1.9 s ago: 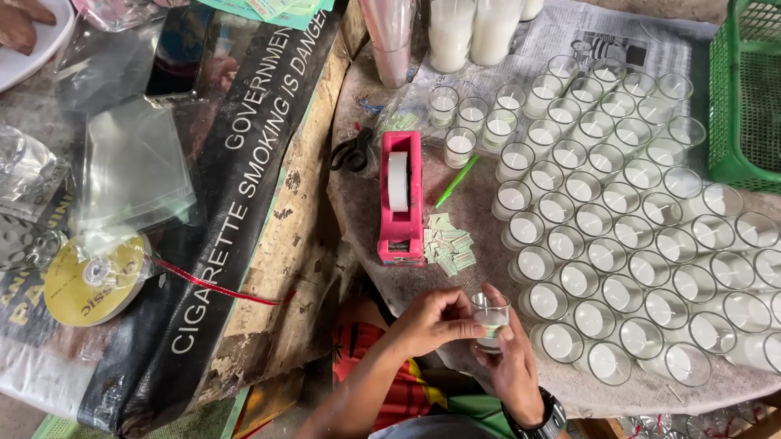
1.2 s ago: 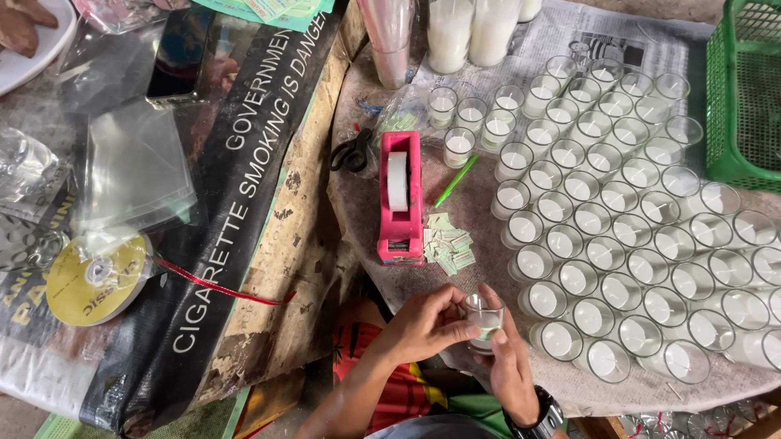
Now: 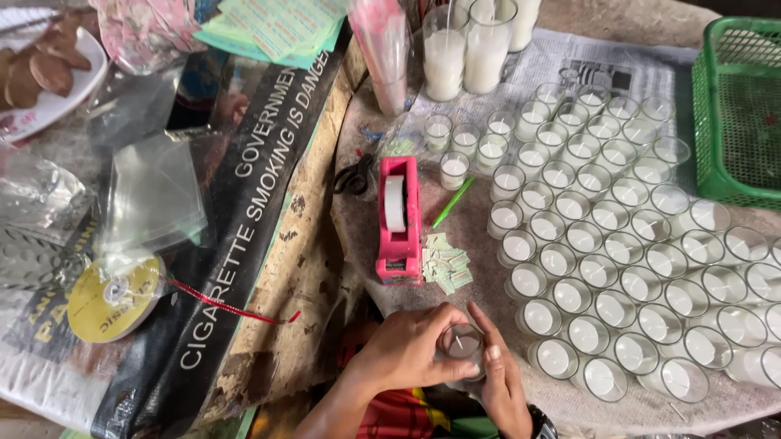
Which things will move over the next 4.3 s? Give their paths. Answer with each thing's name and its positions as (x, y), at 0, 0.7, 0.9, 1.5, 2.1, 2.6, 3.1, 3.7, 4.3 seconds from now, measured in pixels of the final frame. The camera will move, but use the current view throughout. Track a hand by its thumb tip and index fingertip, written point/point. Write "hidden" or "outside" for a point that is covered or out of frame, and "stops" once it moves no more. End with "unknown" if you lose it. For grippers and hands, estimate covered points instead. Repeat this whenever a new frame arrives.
small glass votive candle: (463, 350) (448, 267) (444, 246) (435, 191) stops
small glass votive candle: (503, 219) (503, 219) (503, 219) (508, 213) (480, 334) (491, 344) (489, 343) (486, 324) (482, 326)
left hand: (472, 372)/(462, 325) (453, 206)/(447, 153) (450, 206)/(434, 164) (493, 222)/(508, 223) (480, 338)/(486, 331) (462, 287)/(462, 286) (465, 283)/(460, 282) (481, 334)/(479, 333) (472, 328)/(463, 335)
right hand: (492, 347)/(474, 307) (513, 354)/(490, 314) (507, 355)/(487, 316) (475, 350)/(460, 363) (474, 358)/(484, 311) (484, 357)/(489, 320) (489, 355)/(488, 320) (495, 332)/(490, 295) (487, 335)/(486, 293)

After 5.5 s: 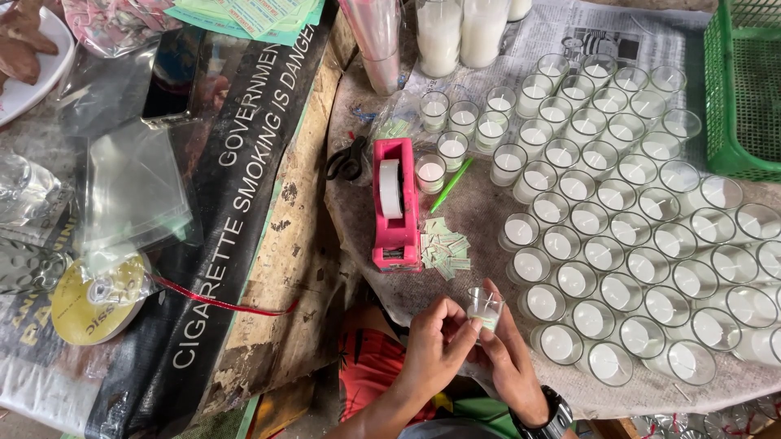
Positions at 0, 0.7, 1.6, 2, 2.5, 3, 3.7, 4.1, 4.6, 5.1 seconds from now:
small glass votive candle: (483, 312) (483, 315) (487, 318) (486, 317) (482, 317) (479, 316) (471, 316) stops
small pale green paper label: (483, 322) (483, 323) (486, 324) (484, 325) (480, 325) (478, 325) (470, 325) stops
left hand: (478, 321)/(460, 328) (443, 297)/(436, 303) (368, 243)/(375, 246) (381, 258)/(383, 264) (377, 293)/(390, 298) (386, 290)/(387, 295) (422, 331)/(426, 330) (465, 341)/(460, 315) (464, 324)/(454, 306) (464, 322)/(452, 303)
right hand: (483, 328)/(487, 283) (486, 327)/(487, 282) (490, 326)/(489, 283) (486, 328)/(489, 284) (483, 329)/(485, 282) (479, 329)/(482, 282) (472, 329)/(474, 284) (469, 334)/(471, 287) (469, 329)/(467, 286) (465, 328)/(463, 285)

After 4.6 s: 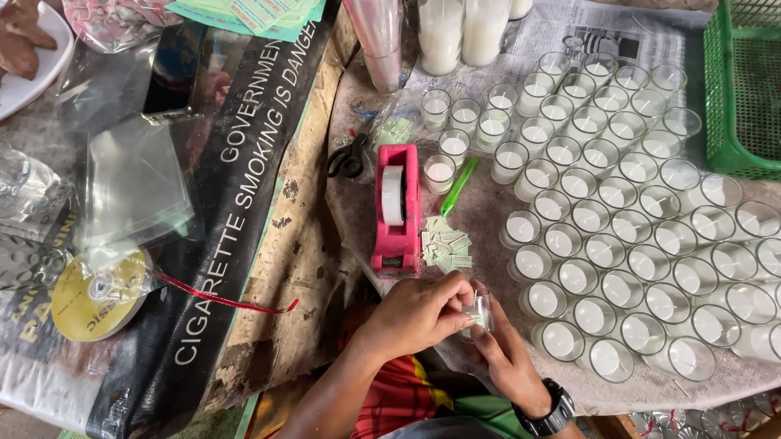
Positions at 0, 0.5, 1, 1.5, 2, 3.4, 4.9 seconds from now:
small glass votive candle: (476, 313) (474, 313) (474, 316) (485, 316) (486, 321) (483, 333) (486, 186)
left hand: (472, 320)/(462, 301) (472, 317)/(459, 299) (471, 319)/(456, 298) (481, 326)/(467, 291) (475, 329)/(468, 305) (477, 344)/(461, 324) (479, 166)/(494, 149)
right hand: (476, 324)/(473, 282) (472, 323)/(469, 281) (476, 334)/(473, 283) (493, 319)/(481, 283) (498, 318)/(475, 290) (487, 335)/(471, 289) (508, 343)/(495, 298)

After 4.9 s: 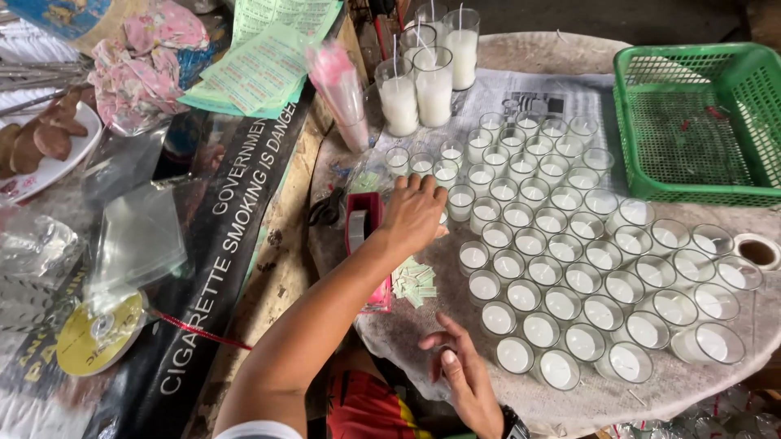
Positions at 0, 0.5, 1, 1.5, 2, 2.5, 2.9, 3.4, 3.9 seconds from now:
small glass votive candle: (472, 257) (472, 257) (472, 257) (472, 257) (474, 257) (433, 349) (453, 363) (451, 358) (444, 337)
green utility knife: hidden (418, 230) (419, 227) (429, 257) (430, 274) stops
left hand: (424, 206)/(437, 192) (420, 262)/(419, 257) (422, 263)/(409, 277) (440, 293)/(436, 288) (456, 257)/(462, 258) (418, 353)/(416, 336) (420, 308)/(419, 301) (422, 297)/(420, 289) (420, 331)/(416, 335)
right hand: (448, 353)/(439, 316) (445, 357)/(433, 323) (441, 358)/(430, 326) (438, 359)/(425, 332) (436, 357)/(420, 335) (426, 375)/(439, 310) (446, 370)/(445, 328) (444, 360)/(441, 322) (444, 335)/(445, 298)

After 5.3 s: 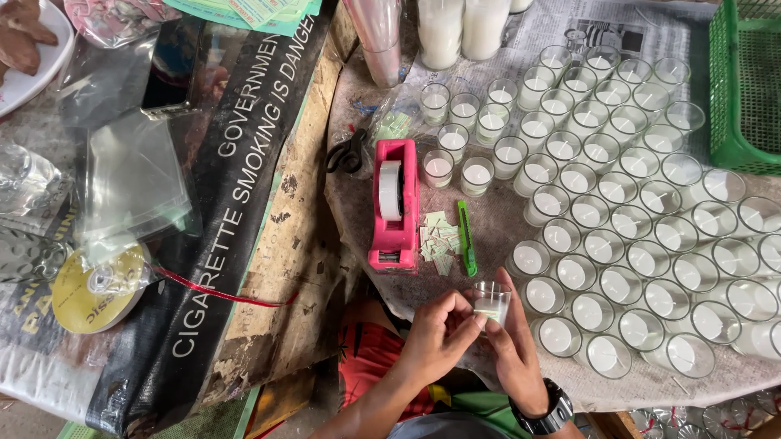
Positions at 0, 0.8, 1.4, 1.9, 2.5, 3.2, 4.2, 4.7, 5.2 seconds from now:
left hand: (483, 318)/(466, 324) (481, 317)/(466, 321) (481, 313)/(471, 321) (401, 264)/(392, 266) (373, 242)/(379, 244) (388, 278)/(392, 283) (409, 314)/(415, 306) (471, 330)/(472, 297) (474, 315)/(471, 288)
right hand: (489, 320)/(505, 274) (487, 322)/(499, 275) (491, 322)/(496, 275) (489, 326)/(494, 274) (488, 325)/(495, 274) (483, 325)/(493, 273) stops

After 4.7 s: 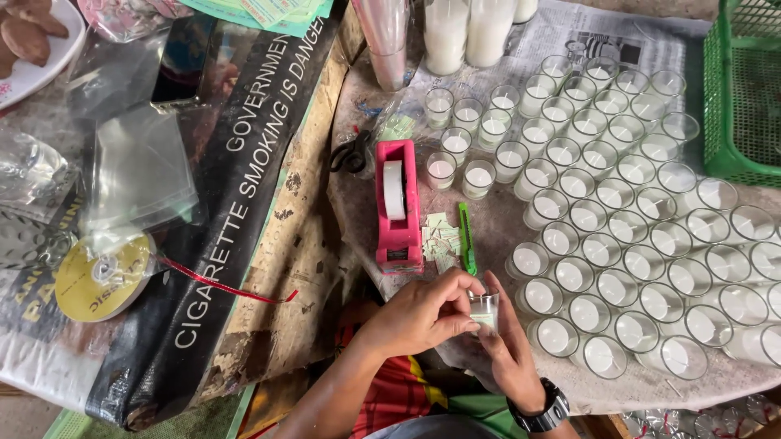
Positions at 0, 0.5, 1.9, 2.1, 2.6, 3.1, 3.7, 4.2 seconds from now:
small glass votive candle: (483, 313) (483, 312) (487, 309) (489, 315) (489, 320) (481, 317) (482, 318) (469, 323)
left hand: (475, 326)/(477, 293) (478, 312)/(476, 285) (489, 315)/(470, 283) (484, 325)/(476, 289) (470, 340)/(479, 288) (474, 329)/(471, 293) (477, 338)/(469, 295) (486, 354)/(473, 302)
right hand: (481, 326)/(492, 277) (481, 323)/(492, 276) (495, 317)/(492, 275) (501, 318)/(484, 275) (498, 320)/(480, 277) (485, 326)/(483, 277) (505, 311)/(479, 285) (518, 326)/(489, 278)

